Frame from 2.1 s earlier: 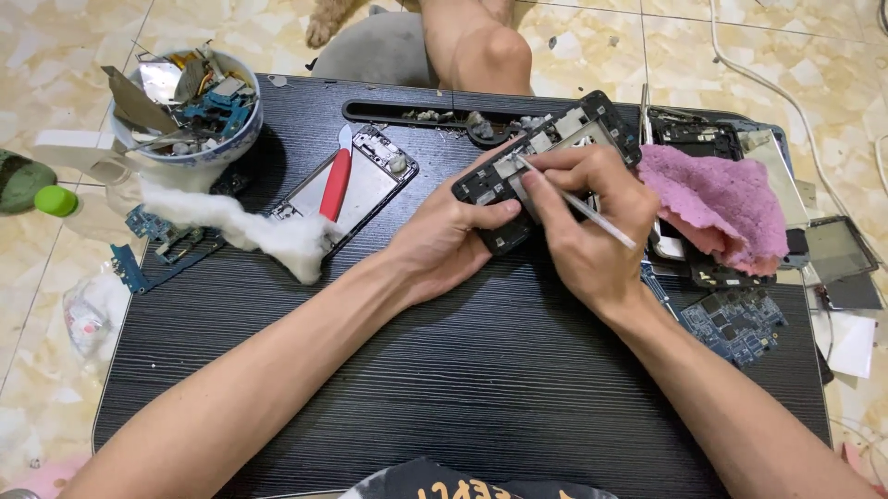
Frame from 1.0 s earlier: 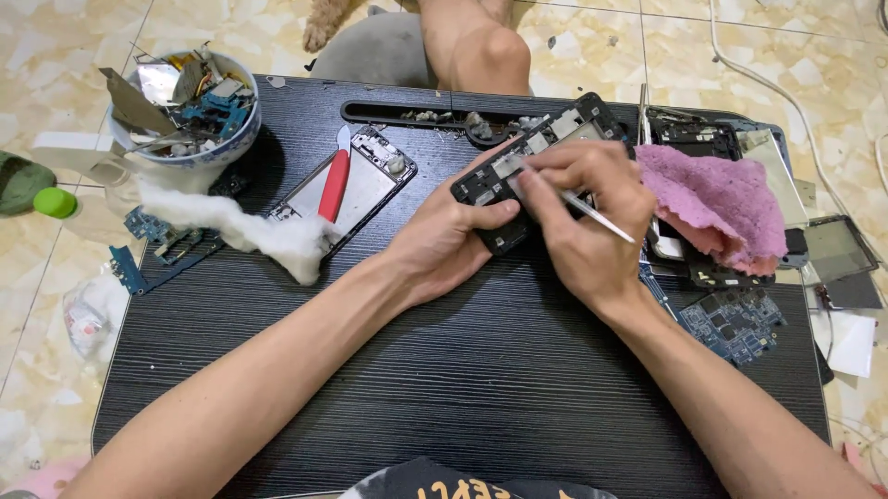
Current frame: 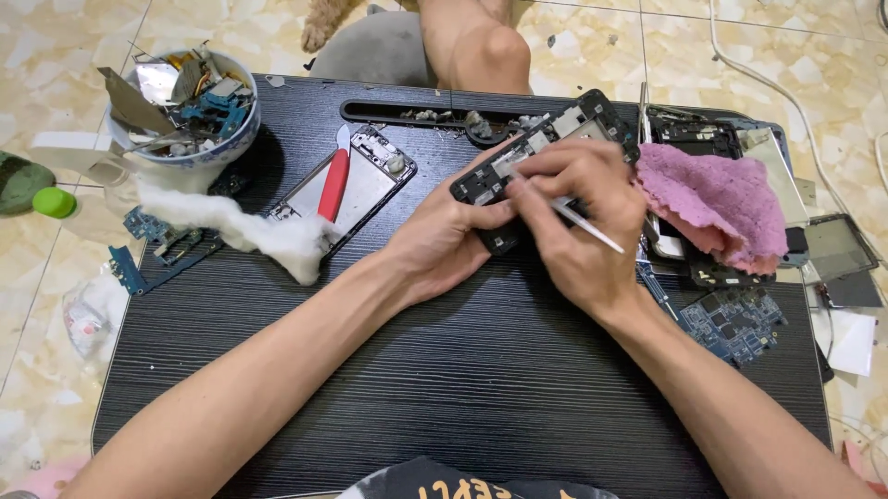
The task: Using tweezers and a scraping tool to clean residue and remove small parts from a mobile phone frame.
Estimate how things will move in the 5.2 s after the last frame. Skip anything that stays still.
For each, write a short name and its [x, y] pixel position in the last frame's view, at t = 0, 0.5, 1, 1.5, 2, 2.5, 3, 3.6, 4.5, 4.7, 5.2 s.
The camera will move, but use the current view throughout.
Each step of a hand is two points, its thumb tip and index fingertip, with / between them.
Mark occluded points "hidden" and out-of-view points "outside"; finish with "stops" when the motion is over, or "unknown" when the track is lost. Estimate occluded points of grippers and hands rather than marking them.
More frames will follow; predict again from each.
black phone frame with rectangular cutout: [545, 169] [544, 170] [546, 171] [545, 171] [543, 170] [541, 169] [541, 168] [540, 170] [484, 120] [492, 123] [478, 120]
straight metal tweezers: [568, 212] [567, 209] [579, 206] [590, 200] [580, 207] [572, 212] [583, 204] [580, 199] [600, 208] [606, 206] [600, 201]
left hand: [510, 216]/[524, 144] [510, 214]/[528, 149] [511, 215]/[528, 149] [513, 215]/[525, 146] [512, 216]/[524, 149] [508, 213]/[524, 146] [512, 213]/[524, 147] [511, 213]/[525, 147] [462, 180]/[477, 104] [449, 194]/[479, 120] [450, 188]/[477, 133]
right hand: [516, 186]/[533, 203] [516, 191]/[536, 209] [529, 180]/[543, 199] [540, 172]/[558, 188] [533, 178]/[551, 194] [523, 186]/[543, 205] [529, 180]/[549, 199] [531, 175]/[553, 194] [557, 180]/[582, 187] [562, 176]/[585, 185] [554, 172]/[578, 177]

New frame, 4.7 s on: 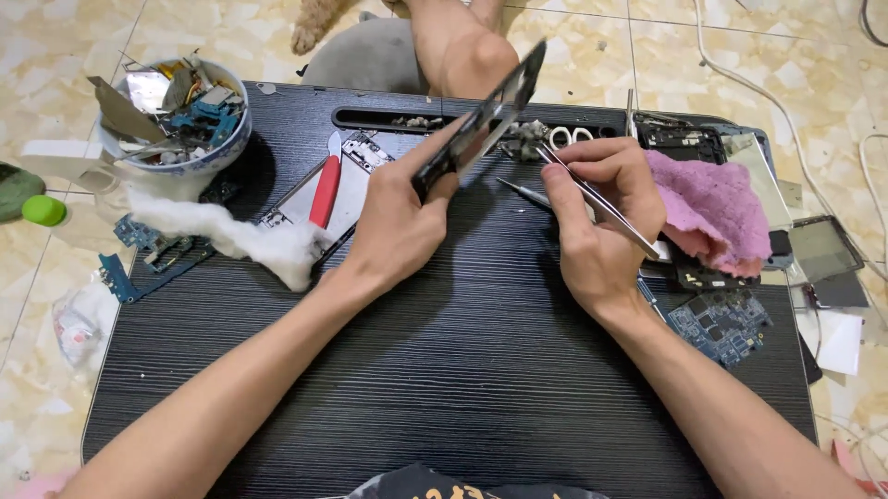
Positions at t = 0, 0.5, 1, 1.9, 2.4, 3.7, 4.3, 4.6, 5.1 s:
black phone frame with rectangular cutout: [484, 119] [470, 116] [480, 135] [500, 162] [480, 136] [329, 102] [476, 164] stops
straight metal tweezers: [598, 201] [592, 196] [588, 197] [570, 202] [563, 202] [433, 168] [520, 190] [526, 180] [498, 204]
small gray cotton wad: hidden hidden hidden hidden hidden [376, 155] [454, 147] [461, 131] [447, 144]
left hand: [442, 191]/[471, 117] [443, 185]/[469, 130] [446, 188]/[467, 134] [463, 182]/[471, 117] [454, 154]/[458, 129] [313, 110]/[302, 120] [457, 166]/[461, 138] [455, 165]/[460, 126] [456, 178]/[462, 122]
right hand: [554, 171]/[577, 181] [546, 168]/[570, 172] [537, 164]/[559, 169] [517, 169]/[539, 170] [511, 173]/[527, 172] [397, 172]/[406, 163] [467, 172]/[488, 180] [484, 154]/[501, 169] [465, 168]/[474, 189]

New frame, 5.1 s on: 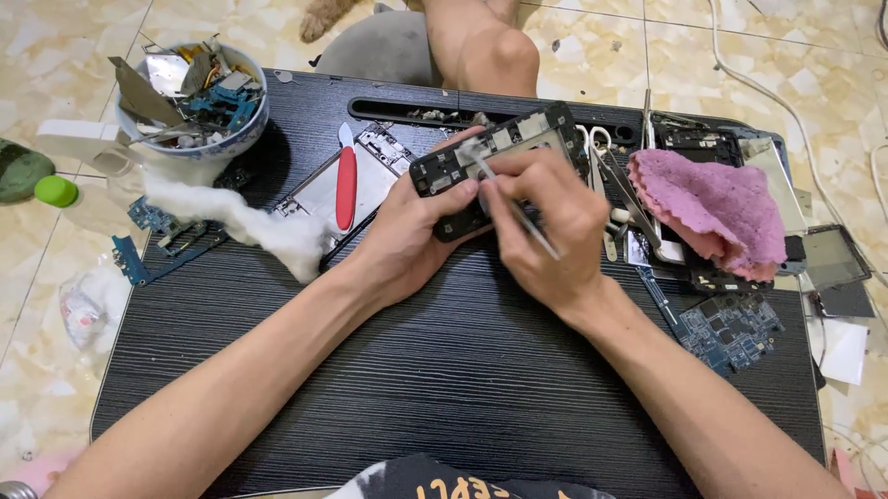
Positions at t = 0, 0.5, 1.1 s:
black phone frame with rectangular cutout: [498, 169] [453, 149] [350, 96]
straight metal tweezers: [518, 209] [547, 185] [453, 175]
small gray cotton wad: [470, 150] [475, 136] [404, 166]
left hand: [477, 182]/[483, 127] [434, 170]/[429, 111] [349, 126]/[305, 70]
right hand: [486, 173]/[494, 194] [508, 175]/[530, 185] [422, 176]/[423, 172]

